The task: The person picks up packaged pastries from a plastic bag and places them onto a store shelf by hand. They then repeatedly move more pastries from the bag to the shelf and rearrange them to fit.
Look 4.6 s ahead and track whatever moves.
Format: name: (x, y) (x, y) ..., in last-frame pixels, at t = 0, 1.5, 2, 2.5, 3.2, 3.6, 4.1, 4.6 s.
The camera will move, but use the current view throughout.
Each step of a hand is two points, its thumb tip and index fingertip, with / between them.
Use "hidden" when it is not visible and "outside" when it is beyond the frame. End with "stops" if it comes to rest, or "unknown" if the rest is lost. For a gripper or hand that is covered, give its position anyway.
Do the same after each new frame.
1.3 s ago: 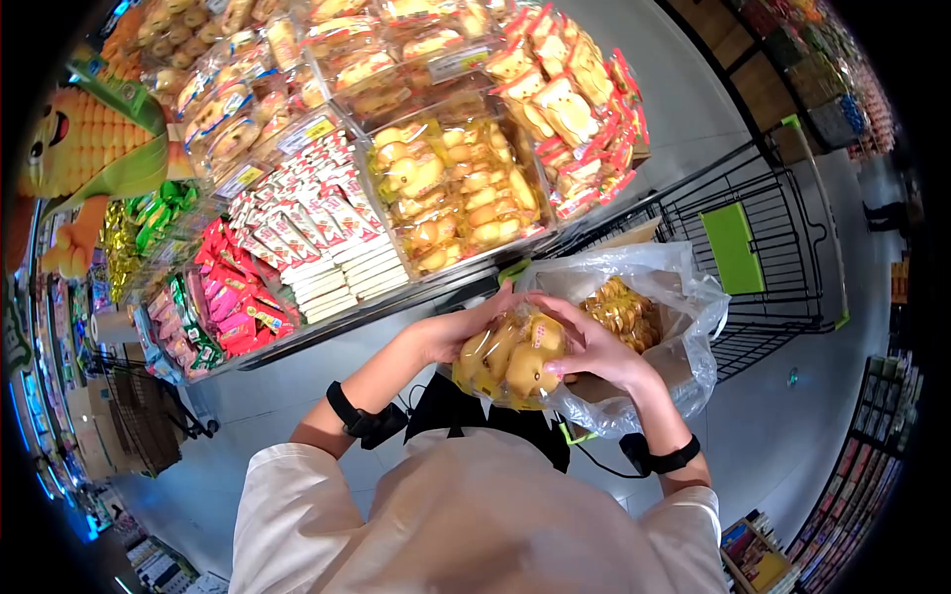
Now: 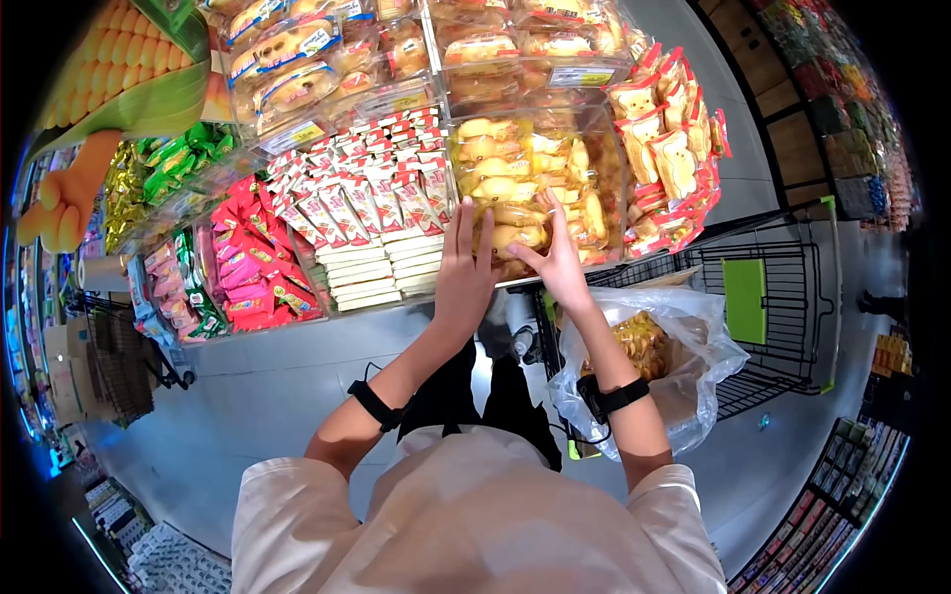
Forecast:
left hand: (498, 262)/(487, 210) (530, 279)/(517, 207) (644, 391)/(642, 386) (647, 394)/(643, 387) (625, 366)/(622, 361) (639, 362)/(635, 358) (584, 348)/(581, 345) (582, 338)/(576, 336)
right hand: (508, 248)/(557, 190) (597, 270)/(608, 243) (679, 402)/(666, 398) (672, 401)/(661, 398) (650, 377)/(639, 376) (648, 366)/(639, 367) (600, 375)/(600, 378) (595, 361)/(592, 363)

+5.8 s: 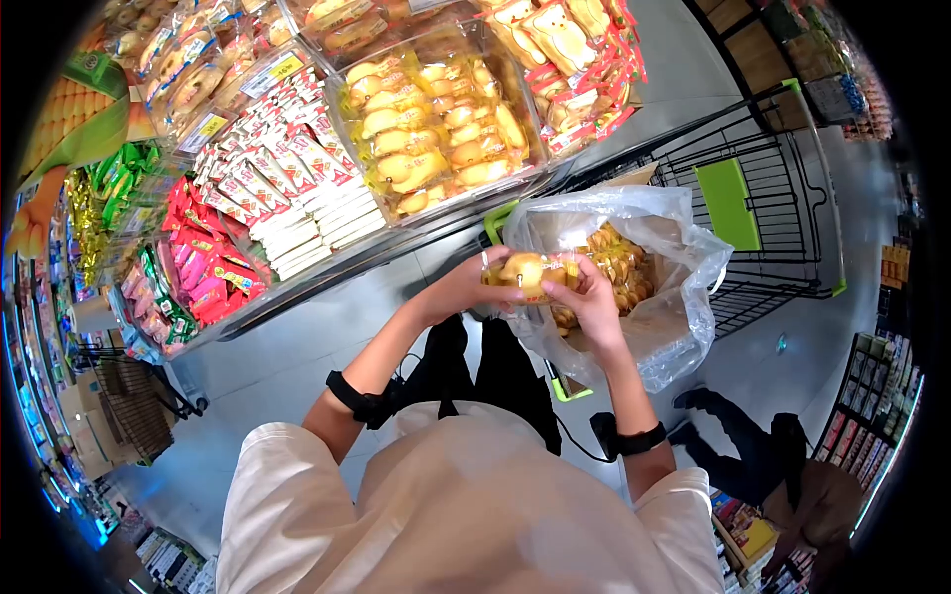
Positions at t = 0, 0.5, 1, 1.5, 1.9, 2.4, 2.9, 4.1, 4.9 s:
handful of yellow wrapped pastries: (530, 273) (569, 283) (580, 252) (568, 253) (569, 256) (579, 257) (618, 254) (368, 164) (365, 194)
yellow wrapped animal-shaped pastry: hidden hidden hidden hidden hidden hidden (639, 292) (475, 130) (455, 60)
left hand: (523, 293)/(531, 265) (567, 289)/(568, 273) (579, 261)/(572, 244) (568, 261)/(560, 247) (569, 265)/(562, 250) (582, 266)/(576, 244) (602, 284)/(632, 254) (335, 199)/(334, 165) (344, 230)/(338, 191)
right hand: (544, 286)/(549, 260) (644, 274)/(635, 276) (584, 273)/(586, 277) (531, 304)/(546, 288) (528, 301)/(541, 291) (533, 285)/(535, 287) (642, 283)/(644, 270) (461, 170)/(539, 108) (442, 63)/(479, 75)

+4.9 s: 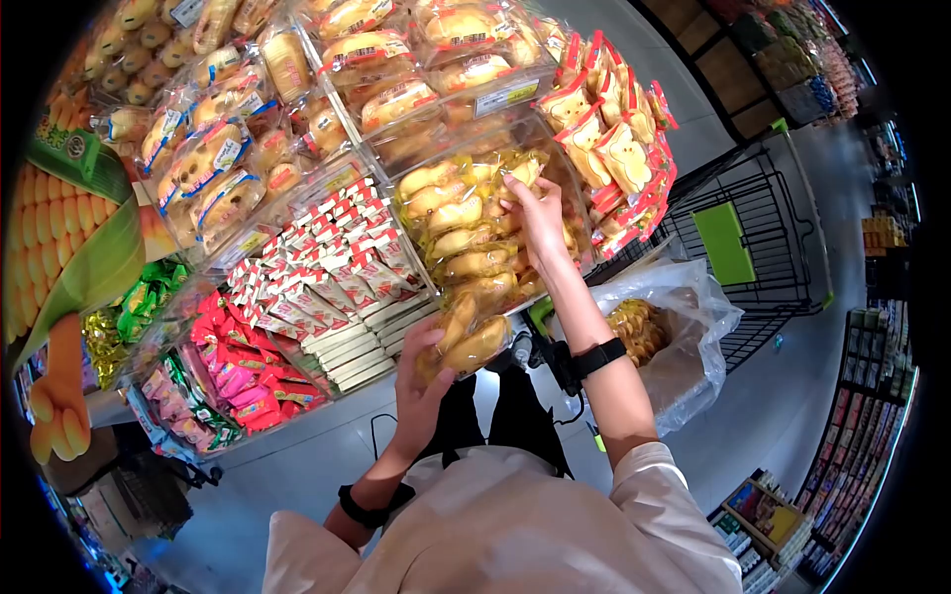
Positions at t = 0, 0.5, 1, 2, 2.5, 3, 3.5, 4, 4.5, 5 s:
handful of yellow wrapped pastries: (468, 336) (466, 321) (469, 315) (499, 297) (474, 296) (443, 320) (492, 301) (468, 303) (474, 257) (498, 245)
yellow wrapped animal-shaped pastry: (523, 175) (499, 150) stops
yellow wrapped animal-shaped pastry: hidden hidden hidden hidden (591, 275) (550, 224) (539, 203) (506, 176) stops
left hand: (452, 372)/(440, 334) (449, 360)/(434, 319) (448, 350)/(432, 307) (483, 324)/(469, 279) (467, 325)/(454, 290) (438, 361)/(428, 326) (478, 337)/(477, 306) (461, 336)/(456, 302) (426, 278)/(449, 242) (529, 284)/(520, 231)
right hand: (507, 176)/(531, 178) (476, 157)/(507, 162) (495, 145)/(524, 157) (544, 301)/(554, 270) (556, 284)/(608, 241) (528, 217)/(569, 207) (541, 192)/(558, 202) (498, 167)/(515, 163) (545, 214)/(557, 202) (603, 252)/(599, 254)

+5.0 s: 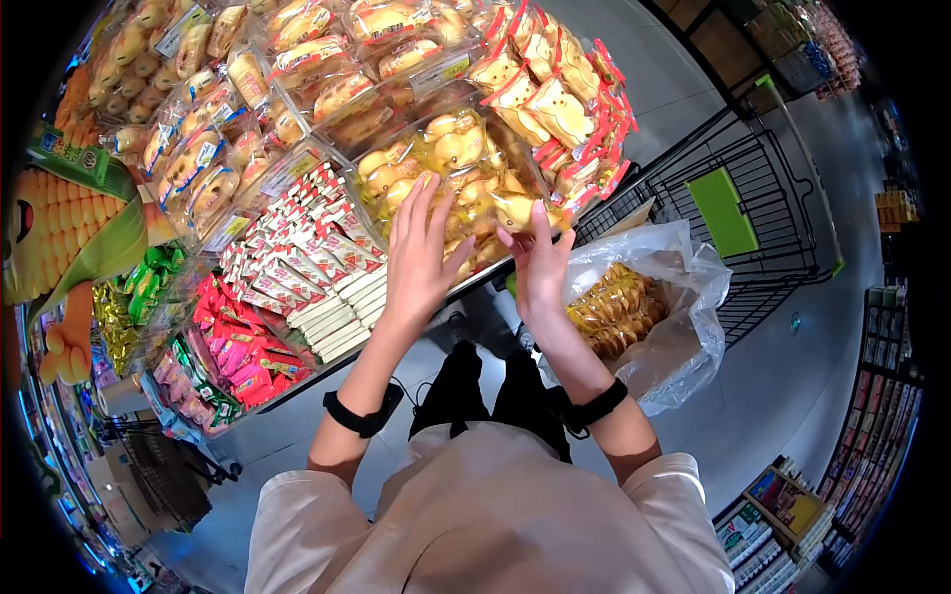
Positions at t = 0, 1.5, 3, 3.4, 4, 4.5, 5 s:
left hand: (468, 240)/(448, 190) (455, 179)/(453, 132) (581, 331)/(585, 324) (617, 323)/(617, 318) (602, 324)/(605, 321) (587, 362)/(588, 357) (591, 357)/(590, 350)
right hand: (541, 204)/(547, 211) (453, 155)/(487, 116) (607, 298)/(602, 292) (628, 370)/(627, 363) (631, 351)/(624, 351) (631, 361)/(626, 360) (636, 360)/(630, 355)

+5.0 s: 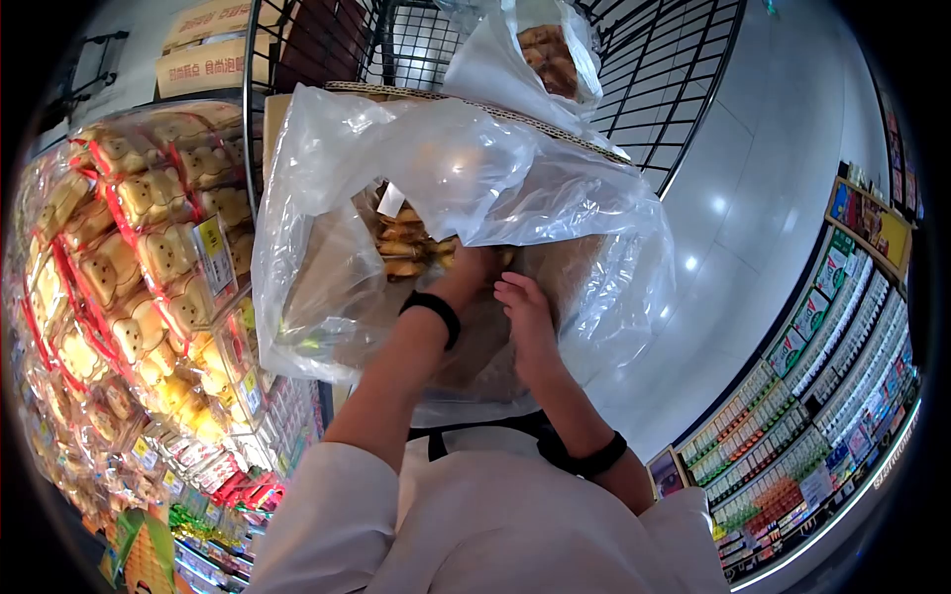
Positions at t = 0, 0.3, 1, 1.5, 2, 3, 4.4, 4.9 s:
yellow wrapped animal-shaped pastry: hidden (454, 273) (298, 462) (258, 477) (247, 467) (273, 467) (160, 382) (155, 378)
yellow wrapped animal-shaped pastry: hidden hidden (285, 504) (259, 508) (258, 496) (272, 513) (237, 482) (209, 467)
left hand: (493, 261)/(493, 246) (434, 284)/(435, 266) (270, 491)/(255, 487) (220, 503)/(210, 467) (226, 492)/(232, 474) (254, 512)/(258, 498) (242, 506)/(202, 451) (224, 499)/(183, 479)
right hand: (506, 291)/(502, 275) (527, 308)/(504, 305) (264, 504)/(259, 457) (245, 506)/(231, 479) (231, 503)/(232, 492) (275, 493)/(249, 466) (164, 416)/(142, 414) (218, 472)/(194, 450)

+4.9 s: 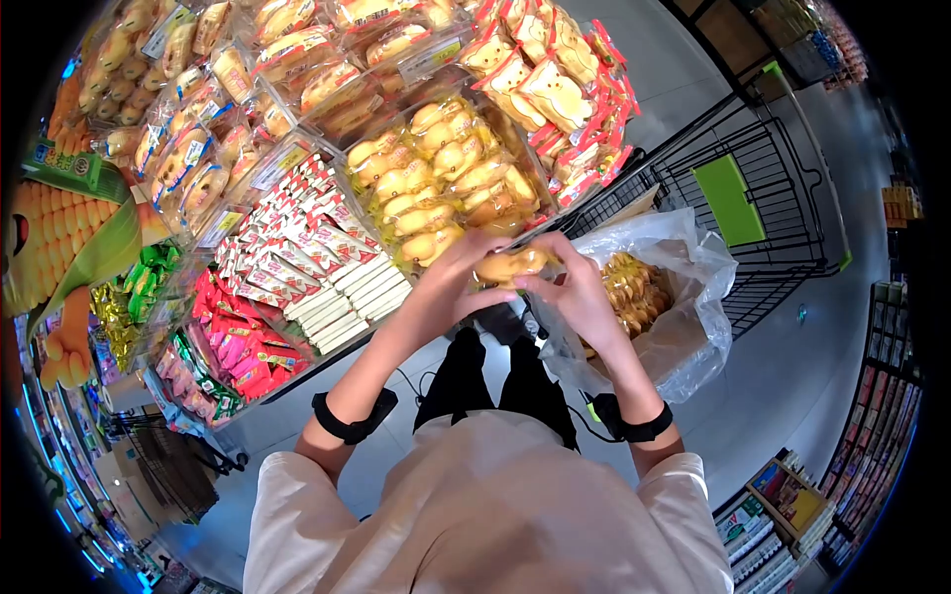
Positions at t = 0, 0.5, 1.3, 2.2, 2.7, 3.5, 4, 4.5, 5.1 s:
yellow wrapped animal-shaped pastry: (511, 266) (498, 202) (482, 186) (490, 189) (490, 189) hidden hidden hidden hidden
left hand: (512, 298)/(512, 243) (458, 214)/(459, 184) (451, 215)/(459, 184) (450, 210)/(458, 177) (616, 324)/(617, 319) (585, 304)/(592, 284) (584, 295)/(570, 285) (589, 297)/(574, 281) (598, 290)/(574, 288)
right hand: (522, 277)/(535, 244) (511, 218)/(528, 193) (488, 181)/(505, 169) (524, 215)/(540, 194) (652, 330)/(646, 330) (595, 314)/(596, 319) (601, 304)/(589, 312) (592, 308)/(579, 308) (609, 311)/(606, 313)

